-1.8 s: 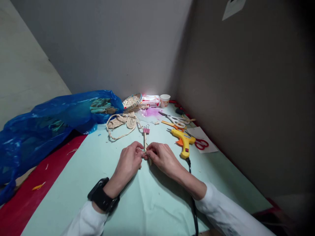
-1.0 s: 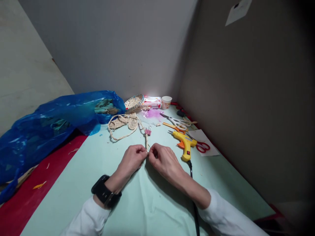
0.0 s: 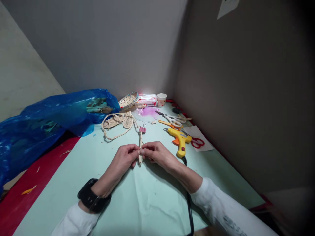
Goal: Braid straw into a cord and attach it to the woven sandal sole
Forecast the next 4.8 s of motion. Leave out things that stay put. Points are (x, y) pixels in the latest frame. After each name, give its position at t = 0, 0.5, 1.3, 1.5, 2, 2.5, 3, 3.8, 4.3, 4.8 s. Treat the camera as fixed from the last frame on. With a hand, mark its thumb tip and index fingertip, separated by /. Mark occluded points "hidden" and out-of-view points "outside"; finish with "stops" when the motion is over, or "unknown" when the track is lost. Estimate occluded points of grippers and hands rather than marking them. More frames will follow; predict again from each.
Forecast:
braided straw cord: (141, 140) (141, 140) (142, 138) (142, 139) (140, 139) (137, 139) (137, 138) (137, 136) (142, 135) (139, 136)
pink binder clip: (143, 130) (143, 130) (143, 130) (143, 130) (143, 130) (143, 130) (141, 129) (140, 126) (145, 122) (144, 123)
left hand: (141, 151)/(143, 155) (141, 156)/(142, 164) (146, 154)/(143, 161) (144, 147)/(143, 154) (145, 148)/(143, 153) (142, 148)/(138, 155) (141, 147)/(137, 154) (138, 146)/(137, 152) (139, 151)/(139, 159) (134, 154)/(134, 163)
right hand: (140, 152)/(140, 156) (146, 152)/(144, 155) (145, 150)/(147, 154) (145, 150)/(146, 156) (141, 152)/(142, 163) (153, 138)/(152, 141) (142, 128)/(141, 130) (139, 122)/(142, 123) (145, 118)/(149, 123) (145, 116)/(144, 119)

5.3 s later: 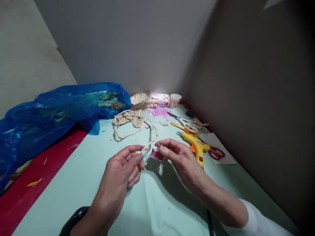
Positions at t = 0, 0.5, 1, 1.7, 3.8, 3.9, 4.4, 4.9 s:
braided straw cord: (154, 140) (159, 137) (160, 137) (160, 137) (158, 140) (159, 140) (137, 128) (141, 128)
pink binder clip: (157, 155) (155, 158) (153, 157) (153, 161) (135, 182) (135, 182) (115, 166) (124, 164)
loose straw strip: (199, 125) (199, 125) (199, 125) (199, 125) (199, 125) (199, 125) (201, 117) (204, 107)
left hand: (146, 152)/(145, 150) (152, 154)/(149, 147) (151, 154)/(147, 145) (155, 159)/(148, 153) (150, 160)/(146, 166) (149, 159)/(147, 166) (123, 145)/(121, 144) (131, 145)/(131, 145)
right hand: (159, 148)/(157, 149) (159, 151)/(156, 149) (159, 151)/(156, 148) (159, 154)/(157, 152) (170, 142)/(166, 141) (185, 130)/(182, 128) (189, 126)/(190, 122) (202, 100)/(202, 102)

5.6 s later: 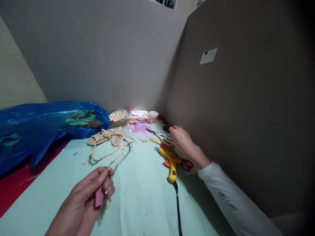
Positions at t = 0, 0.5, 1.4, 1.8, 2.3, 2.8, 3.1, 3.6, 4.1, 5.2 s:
braided straw cord: (121, 153) (112, 151) (113, 151) (109, 151) (116, 152) (113, 152) (114, 154) (117, 154) (122, 153) (124, 158)
pink binder clip: (99, 197) (95, 192) (94, 193) (97, 190) (95, 191) (93, 192) (95, 194) (102, 202) (106, 205) (100, 205)
white-handled scissors: (160, 136) (160, 136) (159, 136) (148, 132) (134, 156) (125, 159) (120, 162) (118, 169) (121, 168) (134, 156)
left hand: (110, 173)/(108, 175) (104, 168)/(103, 171) (104, 169)/(106, 169) (103, 169)/(106, 166) (101, 169)/(102, 167) (100, 169)/(98, 170) (99, 171)/(100, 170) (110, 179)/(111, 172) (115, 182)/(112, 180) (111, 174)/(113, 175)
right hand: (169, 136)/(169, 134) (164, 142)/(165, 138) (167, 140)/(168, 137) (167, 140)/(164, 133) (162, 176)/(152, 163) unknown

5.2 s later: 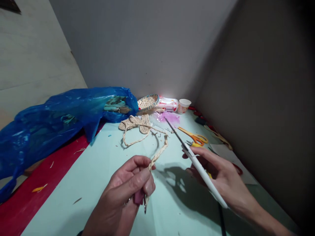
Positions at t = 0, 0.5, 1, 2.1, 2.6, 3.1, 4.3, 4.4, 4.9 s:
braided straw cord: (162, 149) (192, 168) (198, 170) (172, 155) (155, 145) (156, 144) (167, 150) (172, 156) (192, 170)
pink binder clip: (139, 197) (157, 199) (157, 194) (153, 211) (135, 197) (140, 192) (134, 196) (137, 200) (154, 206)
white-handled scissors: (190, 153) (212, 141) (230, 143) (191, 145) (189, 168) (187, 169) (192, 147) (191, 146) (206, 140)
left hand: (149, 165)/(150, 166) (177, 190)/(180, 188) (175, 187)/(187, 183) (167, 175)/(162, 183) (149, 167)/(153, 172) (150, 168)/(155, 164) (149, 164)/(156, 171) (155, 168)/(158, 180) (177, 188)/(181, 186)
right hand: (186, 167)/(185, 154) (198, 158)/(197, 151) (205, 160)/(209, 149) (193, 163)/(190, 147) (212, 173)/(190, 157) (206, 170)/(190, 158) (185, 168)/(182, 158) (186, 165)/(183, 157) (194, 163)/(195, 150)

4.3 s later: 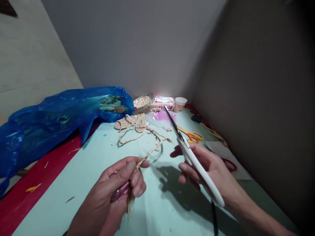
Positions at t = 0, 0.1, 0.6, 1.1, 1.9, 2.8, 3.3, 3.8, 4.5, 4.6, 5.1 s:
braided straw cord: (157, 146) (162, 152) (182, 166) (183, 168) (177, 162) (176, 160) (178, 162) (178, 164) (172, 160) (169, 158) (153, 146)
pink binder clip: (121, 192) (124, 196) (142, 202) (152, 190) hidden hidden hidden hidden (149, 229) (148, 231) (135, 226)
white-handled scissors: (183, 144) (182, 143) (196, 136) (198, 136) (186, 145) (187, 144) (189, 145) (189, 144) (189, 144) (185, 142) (176, 172)
left hand: (139, 161)/(145, 167) (144, 164)/(147, 176) (167, 184)/(171, 182) (168, 186)/(168, 189) (170, 187)/(171, 191) (172, 182)/(172, 188) (168, 178)/(166, 185) (166, 177)/(163, 181) (163, 177)/(164, 185) (161, 175)/(160, 182) (144, 166)/(139, 163)
right hand: (176, 164)/(175, 155) (176, 160)/(175, 154) (183, 158)/(186, 146) (186, 159)/(189, 146) (180, 178)/(180, 154) (177, 180)/(179, 153) (177, 177)/(181, 155) (176, 175)/(182, 153) (178, 164)/(182, 150) (177, 165)/(180, 149) (188, 181)/(172, 163)

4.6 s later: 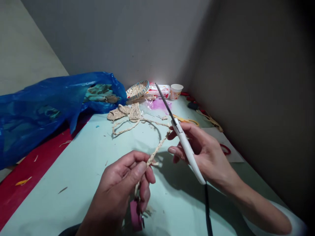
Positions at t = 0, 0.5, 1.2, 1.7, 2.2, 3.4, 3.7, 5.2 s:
braided straw cord: (160, 144) (142, 131) (142, 131) (164, 140) (176, 147) (179, 141) (169, 142) (132, 129)
pink binder clip: (136, 215) (120, 211) (122, 211) (127, 200) hidden hidden (140, 205) (121, 188)
white-handled scissors: (177, 127) (169, 157) (166, 153) (183, 123) (195, 118) (201, 117) (192, 120) (170, 154)
left hand: (152, 160)/(151, 167) (131, 152)/(127, 149) (132, 150)/(131, 154) (148, 159)/(149, 164) (156, 168)/(160, 162) (166, 169)/(167, 179) (158, 165)/(160, 171) (130, 154)/(135, 160)
right hand: (169, 150)/(172, 134) (181, 165)/(164, 148) (179, 155)/(164, 146) (170, 141)/(173, 135) (177, 146)/(182, 132) (177, 145)/(186, 131) (177, 141)/(181, 130) (188, 156)/(167, 145)

